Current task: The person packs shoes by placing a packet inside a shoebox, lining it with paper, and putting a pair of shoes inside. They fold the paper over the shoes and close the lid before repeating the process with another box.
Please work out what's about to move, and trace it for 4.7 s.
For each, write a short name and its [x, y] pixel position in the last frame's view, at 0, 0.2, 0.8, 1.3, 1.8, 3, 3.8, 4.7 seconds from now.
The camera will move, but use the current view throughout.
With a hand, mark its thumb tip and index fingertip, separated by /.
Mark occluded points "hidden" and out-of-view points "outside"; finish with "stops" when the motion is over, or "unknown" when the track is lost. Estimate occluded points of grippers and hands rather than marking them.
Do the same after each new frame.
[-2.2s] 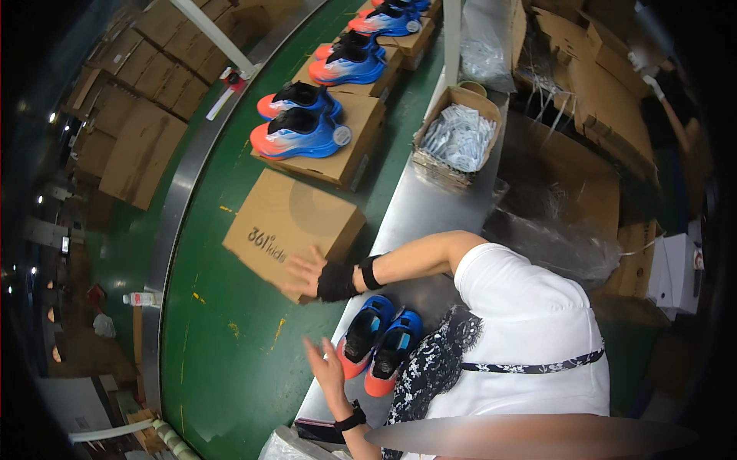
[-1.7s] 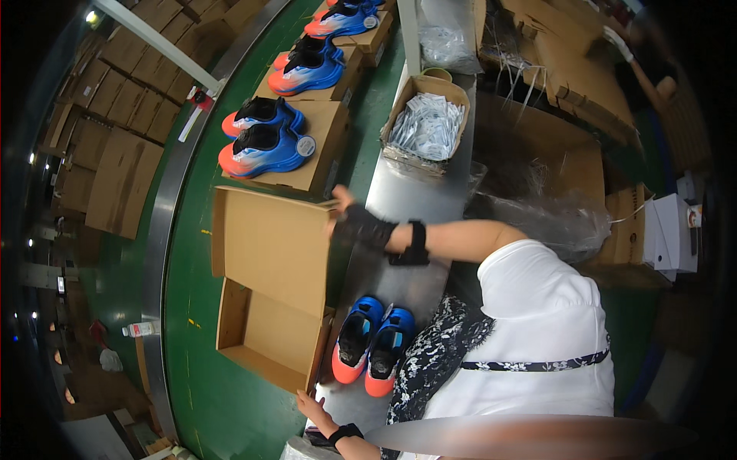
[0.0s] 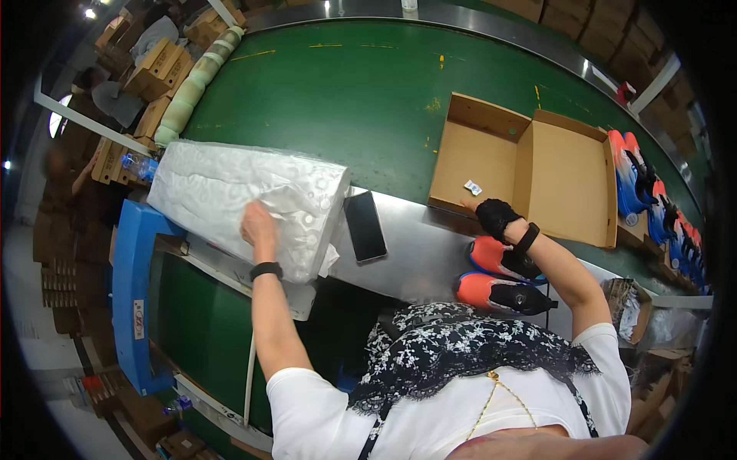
brown cardboard shoebox: [524, 172] [545, 175] [597, 230] [597, 230] [597, 230] [597, 230] [597, 230] [514, 165]
blue and orange sneaker: [504, 296] [504, 296] [504, 296] [504, 296] [535, 305] hidden hidden hidden
blue and orange sneaker: [504, 260] [504, 260] [504, 260] [504, 260] [504, 260] [535, 287] [485, 160] hidden
white patterned tissue sheet: [259, 207] [294, 151] [531, 165] [547, 180] [561, 194] [541, 184] [558, 179] hidden
left hand: [261, 203]/[256, 207] [242, 146]/[250, 153] [513, 199]/[507, 164] [412, 154]/[393, 148] [441, 169]/[437, 168] [496, 238]/[490, 221] [490, 165]/[489, 168] [438, 186]/[431, 193]
right hand: [476, 214]/[468, 202] [479, 222]/[471, 204] [620, 191]/[622, 190] [638, 246]/[644, 258] [525, 327]/[532, 322] [544, 295]/[568, 280] [510, 280]/[524, 256] [510, 237]/[504, 215]

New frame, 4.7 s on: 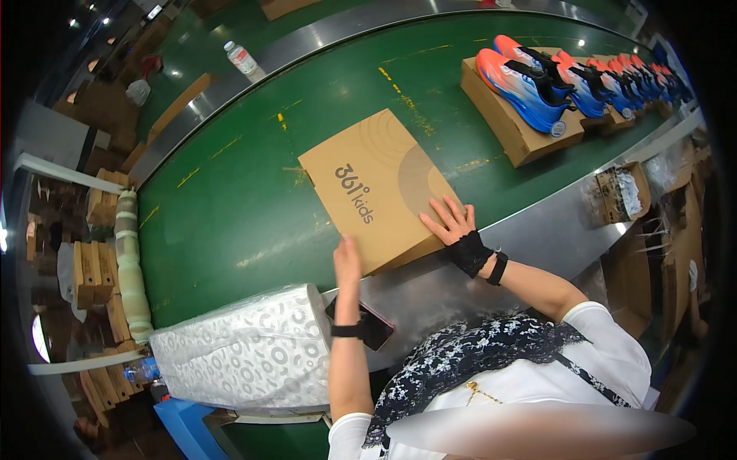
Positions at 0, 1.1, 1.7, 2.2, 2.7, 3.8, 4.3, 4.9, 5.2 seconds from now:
brown cardboard shoebox: [380, 190] [440, 183] [454, 179] [279, 249] hidden hidden hidden hidden hidden
brown cardboard shoebox: [516, 124] [516, 124] [516, 124] [516, 124] [516, 124] [472, 124] [449, 127] [444, 133] [444, 133]
blue and orange sneaker: [521, 92] [521, 92] [521, 92] [521, 92] [508, 92] [489, 293] stops
blue and orange sneaker: [532, 63] [532, 63] [532, 63] [532, 63] [528, 67] [471, 244] stops
black smartphone in pink case: [371, 325] [371, 325] [371, 325] [371, 325] [371, 325] [371, 325] [371, 325] [371, 325] [348, 312]
left hand: [348, 236]/[352, 239] [373, 217]/[375, 227] [374, 220]/[377, 215] [274, 313]/[283, 291] [237, 400]/[238, 385] [502, 209]/[478, 197] [501, 186]/[476, 158] [400, 252]/[365, 246] [369, 320]/[334, 332]
right hand: [443, 227]/[423, 215] [448, 217]/[433, 199] [447, 218]/[435, 200] [485, 160]/[484, 140] [522, 123]/[515, 102] [497, 171]/[491, 147] [535, 188]/[549, 143] [623, 182]/[626, 175] [613, 180]/[615, 176]

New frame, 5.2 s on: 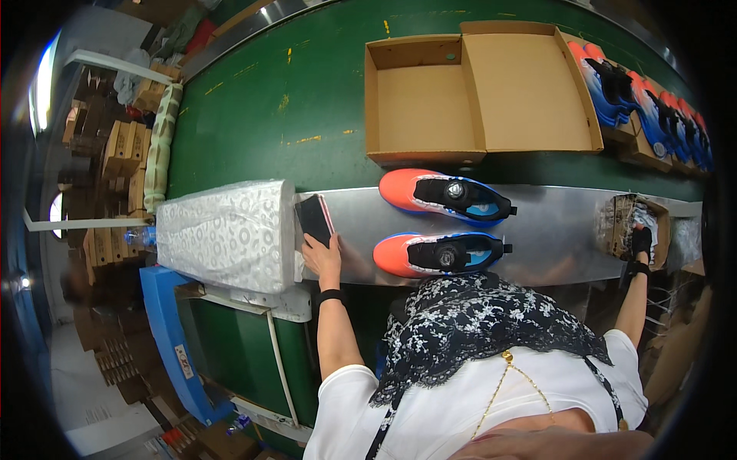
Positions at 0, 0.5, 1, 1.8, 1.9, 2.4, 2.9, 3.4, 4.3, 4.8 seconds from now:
blue and orange sneaker: [441, 254] [441, 254] [441, 254] [441, 254] [441, 254] [441, 254] [440, 258] [427, 134] [374, 148] hidden
white patterned tissue sheet: hidden hidden [229, 231] [303, 123] [330, 96] [478, 86] [488, 108] [488, 88] [446, 87] [443, 82]
small white desiccant packet: hidden [587, 130] [399, 143] hidden hidden hidden hidden hidden hidden hidden
black smartphone in pink case: [314, 221] [330, 240] stops
left hand: [335, 237]/[302, 237] [301, 231]/[287, 228] [264, 230]/[256, 225] [292, 102]/[289, 98] [368, 68]/[365, 61] [392, 152]/[371, 127] [345, 132]/[347, 132] [327, 133]/[331, 130] [409, 154]/[398, 127] [424, 215]/[419, 174]
right hand: [638, 219]/[643, 217] [596, 130]/[597, 123] [428, 153]/[417, 144] [351, 189]/[350, 128] [400, 116]/[409, 87] [641, 125]/[655, 134] [481, 280]/[495, 268] [457, 155]/[455, 150] [495, 182]/[502, 159] [486, 195]/[477, 194]

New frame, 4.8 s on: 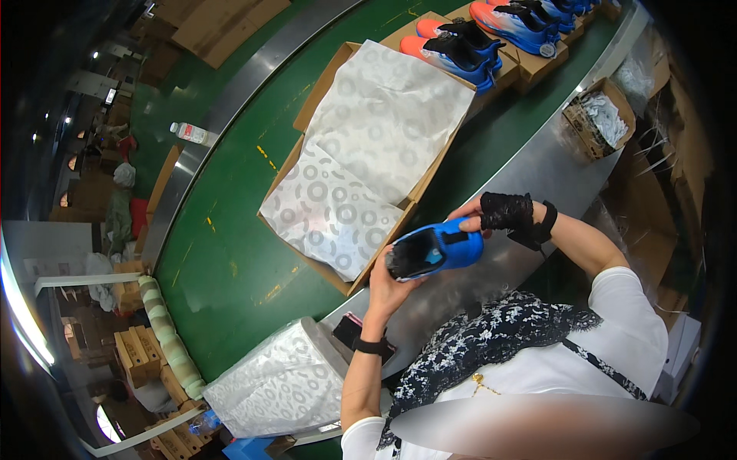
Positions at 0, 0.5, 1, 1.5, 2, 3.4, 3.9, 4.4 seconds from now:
brown cardboard shoebox: [366, 167] [363, 162] [346, 202] [369, 196] [347, 215] hidden hidden hidden
blue and orange sneaker: [434, 250] [348, 190] hidden hidden hidden hidden hidden hidden
blue and orange sneaker: [449, 60] [449, 60] [449, 60] [449, 60] [449, 60] [449, 60] [444, 182] [440, 295]
blue and orange sneaker: [461, 37] [461, 37] [461, 37] [461, 37] [461, 37] [461, 37] [454, 131] [433, 237]
left hand: [425, 274]/[398, 244] [343, 201]/[355, 210] [315, 262]/[323, 259] [337, 251]/[340, 248] [310, 278]/[328, 255] [350, 296]/[339, 291] [401, 215]/[388, 203] [393, 245]/[392, 233]
right hand: [462, 225]/[454, 225] [413, 200]/[415, 197] [429, 208]/[407, 201] [438, 210]/[416, 202] [422, 162]/[412, 124] [455, 112]/[456, 89] [452, 180]/[455, 149] [456, 286]/[451, 254]

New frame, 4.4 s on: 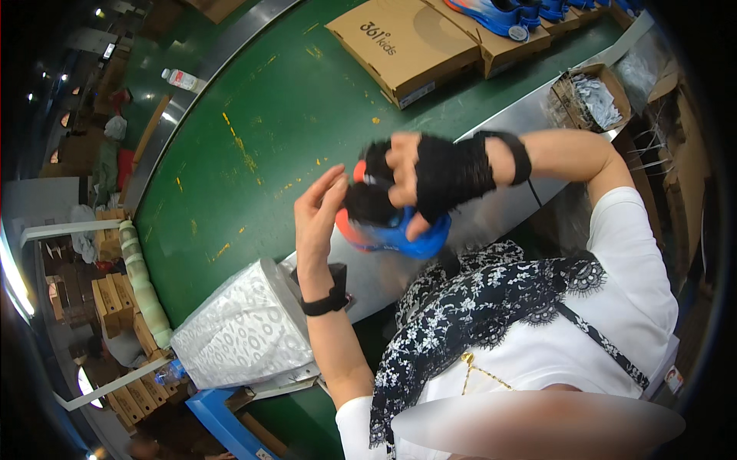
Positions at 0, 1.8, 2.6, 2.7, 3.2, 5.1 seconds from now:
brown cardboard shoebox: [403, 46] [371, 97] [377, 99] [371, 102] [369, 114] [343, 121]
blue and orange sneaker: [389, 224] [416, 251] [416, 251] [416, 251] [416, 251] [328, 217]
blue and orange sneaker: [389, 172] [413, 217] stops
white patterned tissue sheet: hidden hidden [245, 324] [245, 324] [209, 311] [366, 81]
left hand: [342, 181]/[343, 172] [318, 204]/[318, 206] [276, 321]/[265, 324] [278, 319]/[268, 322] [174, 336]/[172, 319] [271, 224]/[275, 234]
right hand: [418, 233]/[411, 193] [548, 117]/[548, 116] [395, 194]/[367, 180] [403, 208]/[372, 187] [389, 218]/[357, 192] [418, 214]/[424, 215]

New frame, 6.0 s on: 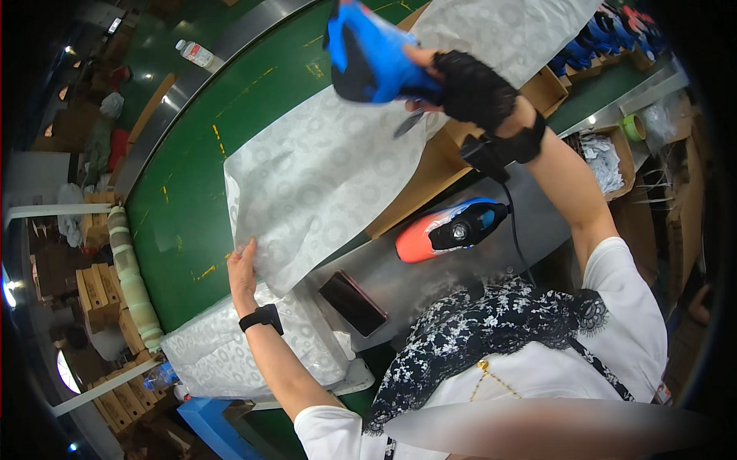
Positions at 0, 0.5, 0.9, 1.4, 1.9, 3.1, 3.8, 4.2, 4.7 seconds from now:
blue and orange sneaker: [378, 58] [374, 169] [370, 204] [361, 206] [352, 210] [331, 216] hidden hidden hidden
blue and orange sneaker: [451, 230] [451, 230] [451, 230] [424, 234] [440, 269] [440, 269] [440, 269] [444, 266] [321, 189]
white patterned tissue sheet: [363, 155] [392, 99] [435, 98] [398, 111] [393, 110] [398, 101] [379, 119] [375, 123] [375, 123]
left hand: [252, 241]/[254, 240] [322, 157]/[332, 142] [390, 190]/[364, 148] [433, 270]/[408, 230] [358, 183]/[312, 171] [331, 201]/[300, 172] [363, 197]/[343, 166] [427, 296]/[410, 259] [305, 210]/[325, 192]
right hand: [412, 79]/[401, 70] [381, 196]/[377, 184] [477, 152]/[472, 138] [456, 248]/[461, 242] [435, 232]/[427, 224] [476, 128]/[451, 106] [473, 168]/[466, 144] [474, 245]/[469, 228] [432, 198]/[426, 190]

